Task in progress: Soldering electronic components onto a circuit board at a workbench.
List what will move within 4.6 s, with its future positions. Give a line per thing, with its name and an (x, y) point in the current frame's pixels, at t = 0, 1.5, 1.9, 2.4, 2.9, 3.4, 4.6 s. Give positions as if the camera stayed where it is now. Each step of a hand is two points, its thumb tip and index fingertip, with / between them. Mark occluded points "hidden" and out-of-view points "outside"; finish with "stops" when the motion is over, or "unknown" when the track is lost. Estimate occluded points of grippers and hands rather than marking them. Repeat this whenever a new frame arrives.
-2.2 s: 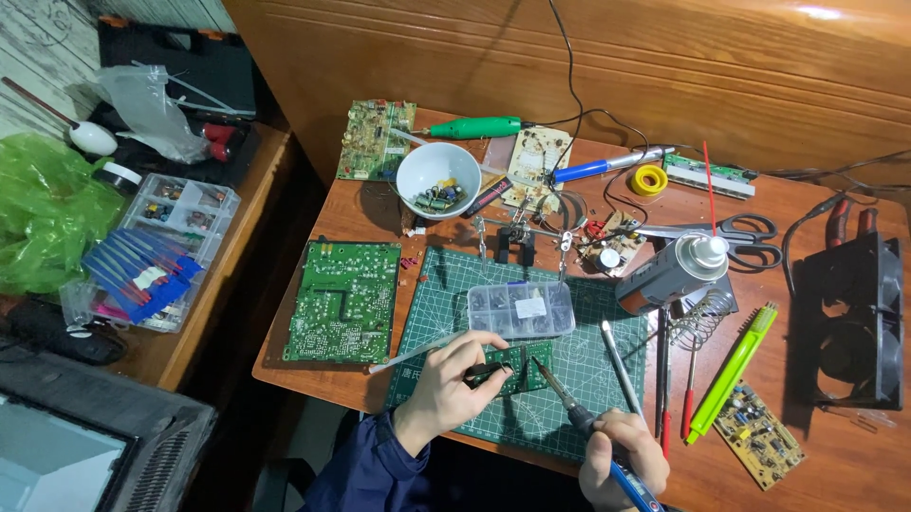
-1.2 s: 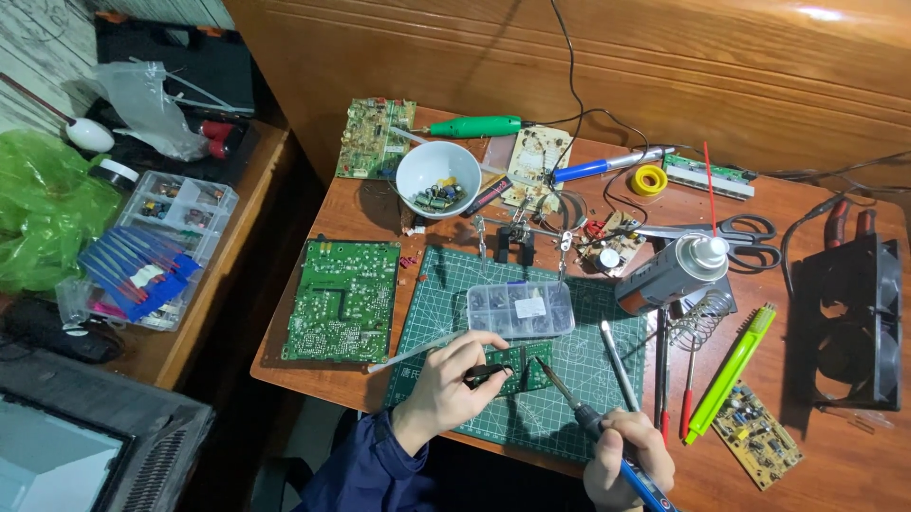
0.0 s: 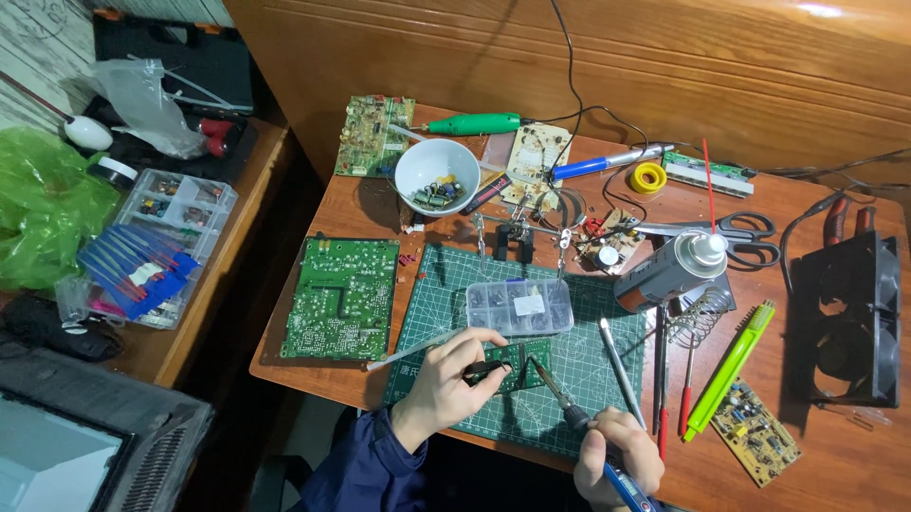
blue soldering iron with display: (596, 441) (601, 442) (603, 442) (603, 441) (603, 443) (611, 444) (660, 447)
left hand: (503, 367)/(470, 375) (503, 367)/(472, 375) (504, 368)/(469, 376) (502, 373)/(469, 380) (502, 372)/(467, 379) (505, 362)/(482, 360) (512, 367)/(481, 376)
right hand: (596, 430)/(590, 428) (602, 431)/(597, 426) (604, 429)/(600, 426) (606, 430)/(601, 425) (606, 431)/(599, 426) (616, 431)/(611, 427) (651, 450)/(668, 431)

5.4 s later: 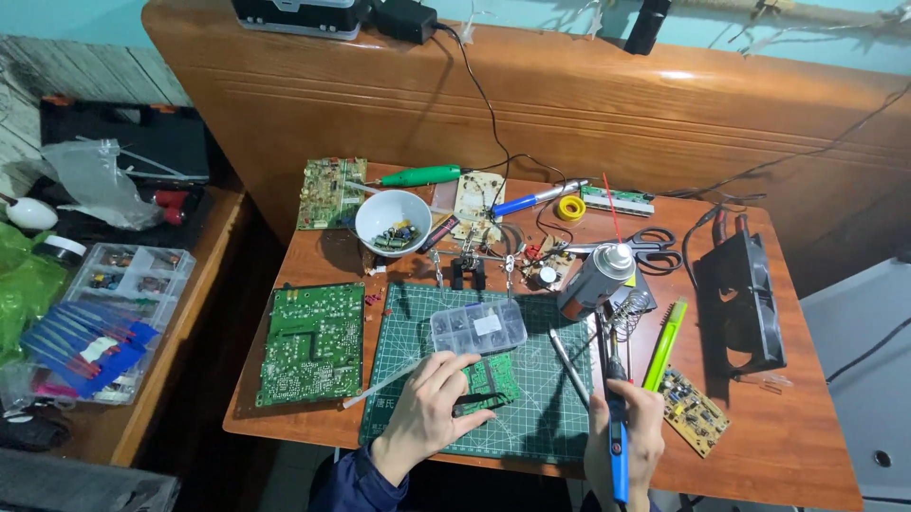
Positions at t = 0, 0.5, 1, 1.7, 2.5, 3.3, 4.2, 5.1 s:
blue soldering iron with display: (616, 404) (619, 368) (633, 368) stops
black tweezers: (475, 398) (464, 392) (478, 380) (413, 382) (487, 439) (410, 395) stops
silver craft knife: (569, 367) (569, 367) (569, 367) (569, 367) (560, 361) (567, 390) (540, 465) (529, 465)
left hand: (492, 416)/(459, 398) (488, 393)/(466, 352) (491, 387)/(466, 383) (419, 379)/(407, 379) (485, 431)/(472, 433) (483, 433)/(466, 419) (497, 418)/(492, 417) (498, 416)/(487, 431)
right hand: (595, 398)/(616, 383) (604, 357)/(617, 344) (596, 389)/(656, 363) (567, 390)/(582, 359) (574, 387)/(572, 359) (564, 417)/(547, 397) (527, 443)/(523, 453) (517, 454)/(526, 471)

